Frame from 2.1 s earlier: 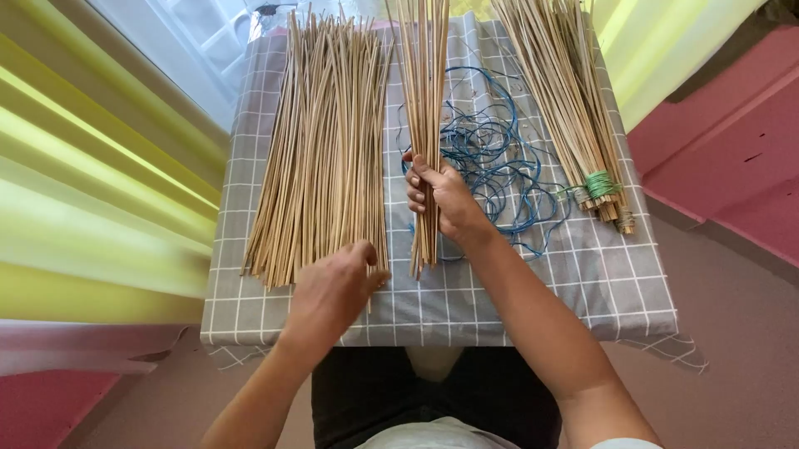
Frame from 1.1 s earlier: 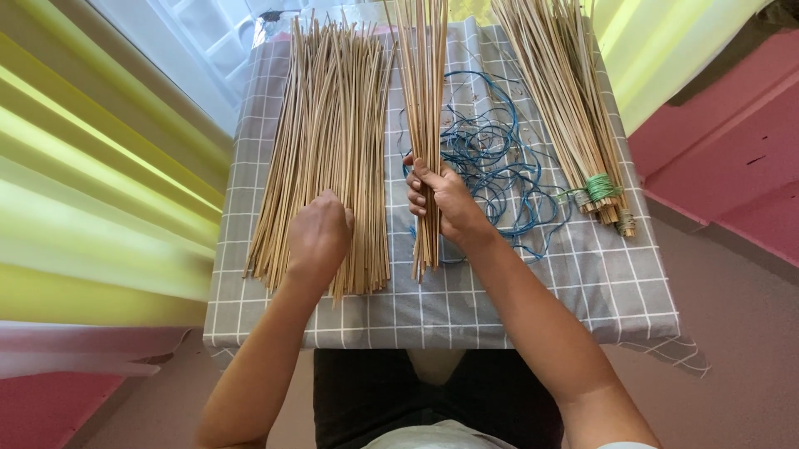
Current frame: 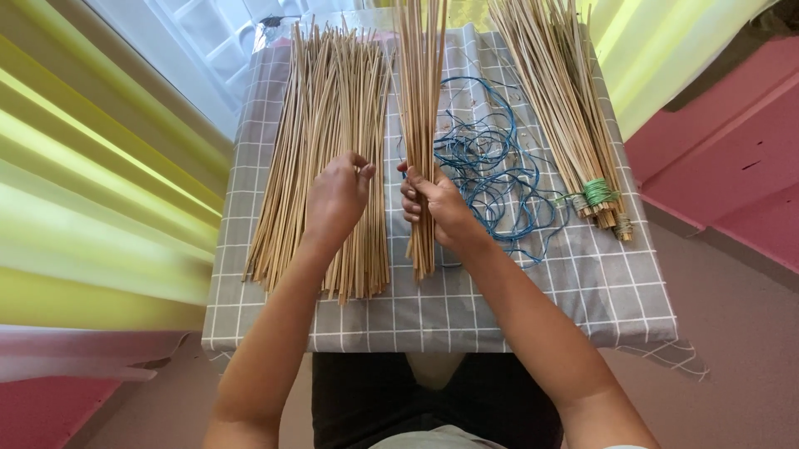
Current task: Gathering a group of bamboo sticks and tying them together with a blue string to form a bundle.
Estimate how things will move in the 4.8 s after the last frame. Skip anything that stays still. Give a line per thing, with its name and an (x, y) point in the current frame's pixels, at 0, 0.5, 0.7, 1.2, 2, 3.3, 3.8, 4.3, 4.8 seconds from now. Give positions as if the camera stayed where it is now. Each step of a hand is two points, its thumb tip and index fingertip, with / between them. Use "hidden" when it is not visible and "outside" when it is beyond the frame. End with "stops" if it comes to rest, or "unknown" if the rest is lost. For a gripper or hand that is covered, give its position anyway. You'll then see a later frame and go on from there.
bundle of bamboo sticks: (419, 127) (415, 128) (415, 127) (413, 129) (421, 127) (423, 127) (412, 128) (404, 129) (425, 129)
left hand: (372, 170)/(364, 171) (359, 186)/(347, 190) (352, 178)/(345, 185) (395, 158)/(387, 159) (367, 176)/(360, 180) (359, 175)/(353, 177) (375, 151)/(371, 151) (396, 148)/(389, 145) (365, 190)/(359, 185)
right hand: (409, 167)/(400, 169) (412, 165)/(400, 173) (410, 165)/(398, 172) (398, 175)/(397, 179) (411, 164)/(402, 170) (412, 164)/(402, 166) (408, 167)/(398, 176) (392, 177)/(394, 188) (404, 167)/(401, 182)

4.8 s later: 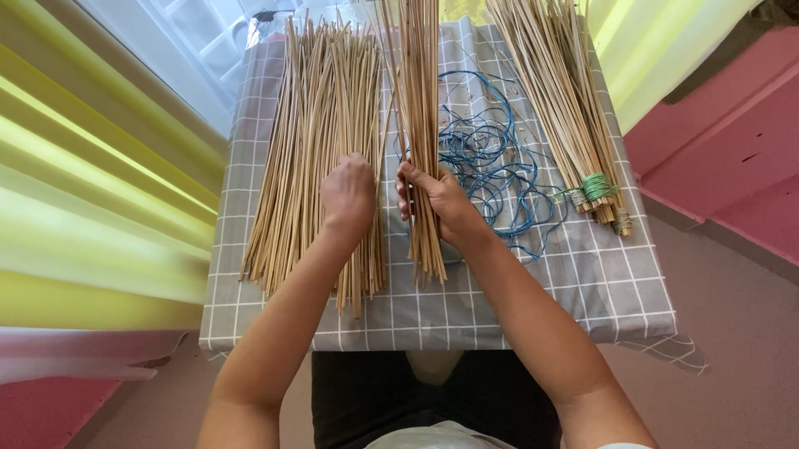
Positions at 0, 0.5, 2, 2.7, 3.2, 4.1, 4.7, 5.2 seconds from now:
left hand: (363, 187)/(357, 182) (368, 133)/(363, 136) (385, 149)/(392, 161) (369, 173)/(360, 181) (392, 142)/(387, 145) (376, 159)/(368, 165) (389, 199)/(374, 200) (378, 194)/(367, 202)
right hand: (401, 163)/(398, 178) (403, 160)/(401, 173) (399, 164)/(400, 172) (411, 158)/(399, 161) (397, 169)/(394, 176) (410, 158)/(397, 162) stops

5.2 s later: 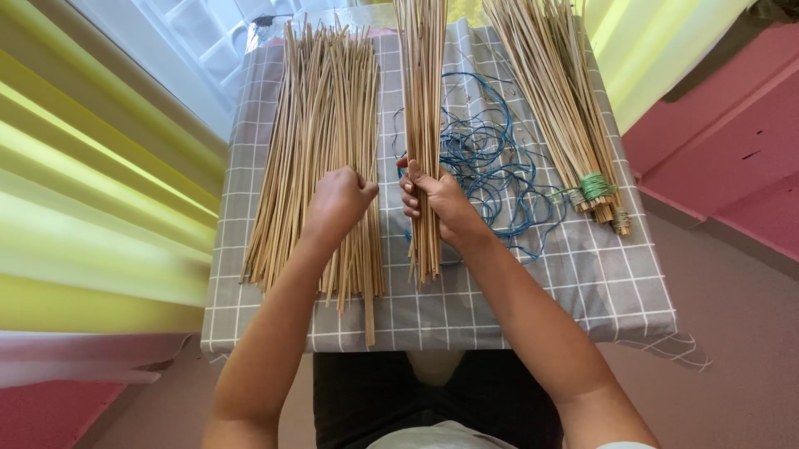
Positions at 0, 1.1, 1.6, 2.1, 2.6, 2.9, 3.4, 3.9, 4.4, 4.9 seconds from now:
bundle of bamboo sticks: (423, 125) (424, 126) (412, 129) (436, 124) (467, 163) (470, 190) (387, 142) (427, 134) (393, 132) (465, 123)
left hand: (377, 196)/(366, 204) (373, 202)/(367, 204) (387, 157)/(384, 156) (395, 363)/(398, 293) (369, 318)/(374, 304) (367, 304)/(371, 281) (435, 174)/(439, 183) (461, 227)/(437, 255) (458, 227)/(427, 267) (463, 243)/(442, 248)
right hand: (407, 160)/(398, 164) (408, 161)/(398, 165) (394, 167)/(391, 174) (422, 149)/(407, 151) (457, 211)/(443, 210) (466, 267)/(450, 267) (390, 267)/(394, 268) (384, 261)/(381, 235) (389, 293)/(392, 308) (393, 279)/(394, 292)

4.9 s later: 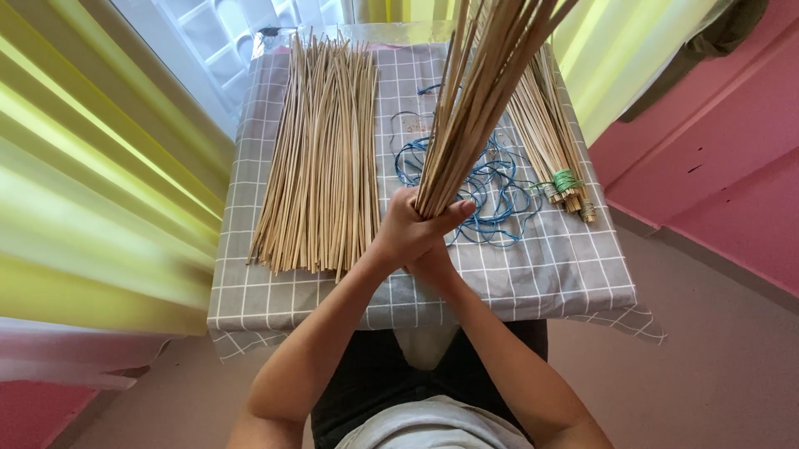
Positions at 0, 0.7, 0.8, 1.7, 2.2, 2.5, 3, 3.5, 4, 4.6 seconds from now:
bundle of bamboo sticks: (468, 112) (469, 104) (467, 100) (468, 94) (449, 97) (449, 100) (406, 103) (378, 103) (404, 97) (417, 104)
left hand: (468, 207)/(448, 216) (469, 201)/(450, 214) (466, 199)/(447, 210) (465, 195)/(448, 212) (456, 189)/(439, 213) (457, 195)/(437, 217) (444, 169)/(427, 206) (397, 126)/(398, 139) (321, 180)/(304, 182) (320, 150)/(321, 156)
right hand: (400, 252)/(402, 262) (444, 273)/(444, 278) (447, 272)/(447, 278) (445, 272)/(443, 274) (408, 251)/(405, 252) (393, 239)/(391, 240) (383, 249)/(383, 244) (374, 200)/(396, 222) (393, 174)/(409, 194) (399, 167)/(398, 190)

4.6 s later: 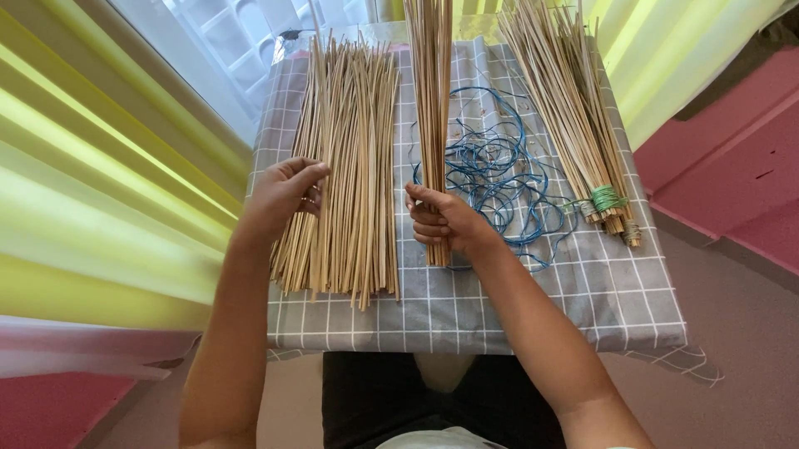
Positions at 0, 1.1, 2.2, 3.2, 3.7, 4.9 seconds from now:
bundle of bamboo sticks: (432, 115) (473, 113) (441, 114) (465, 114) (449, 99) (437, 122)
thin bamboo stick: (325, 143) (404, 126) hidden hidden hidden hidden
left hand: (326, 167)/(329, 172) (384, 199)/(363, 197) (379, 148)/(378, 150) (389, 166)/(388, 176) (410, 162)/(406, 165) (472, 203)/(459, 222)
right hand: (412, 183)/(410, 209) (419, 178)/(417, 200) (406, 189)/(392, 198) (412, 179)/(405, 190) (418, 182)/(412, 188) (394, 263)/(397, 240)

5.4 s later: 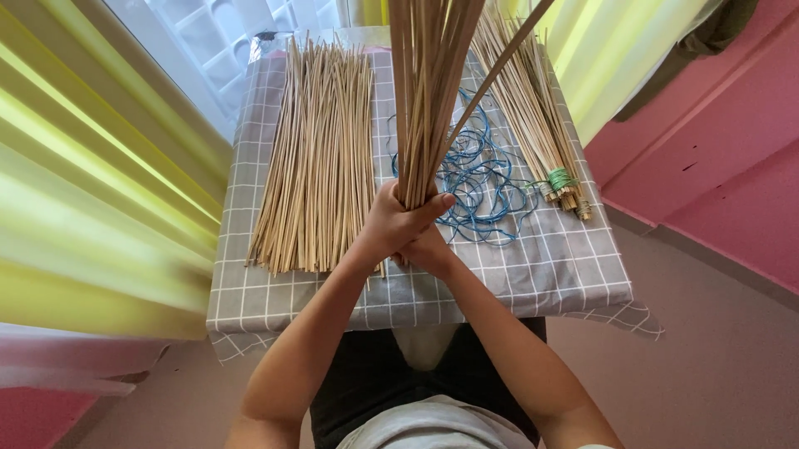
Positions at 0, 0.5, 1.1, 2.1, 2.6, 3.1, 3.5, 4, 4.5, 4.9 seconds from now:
bundle of bamboo sticks: (426, 106) (419, 103) (462, 101) (449, 98) (460, 97) (295, 115) (237, 132) (254, 124) (245, 232) (250, 238)
left hand: (454, 192)/(435, 206) (453, 182)/(435, 204) (460, 197)/(440, 211) (457, 200)/(437, 218) (460, 210)/(438, 216) (383, 177)/(372, 214) (330, 167)/(330, 208) (419, 253)/(437, 208) (400, 234)/(400, 224) (400, 228)/(402, 210)
right hand: (390, 230)/(402, 240) (422, 255)/(432, 265) (434, 268)/(443, 278) (432, 277)/(440, 289) (376, 256)/(384, 271) (369, 267)/(379, 279) (374, 270)/(387, 284) (415, 233)/(424, 237) (411, 232)/(428, 234) (416, 222)/(428, 225)

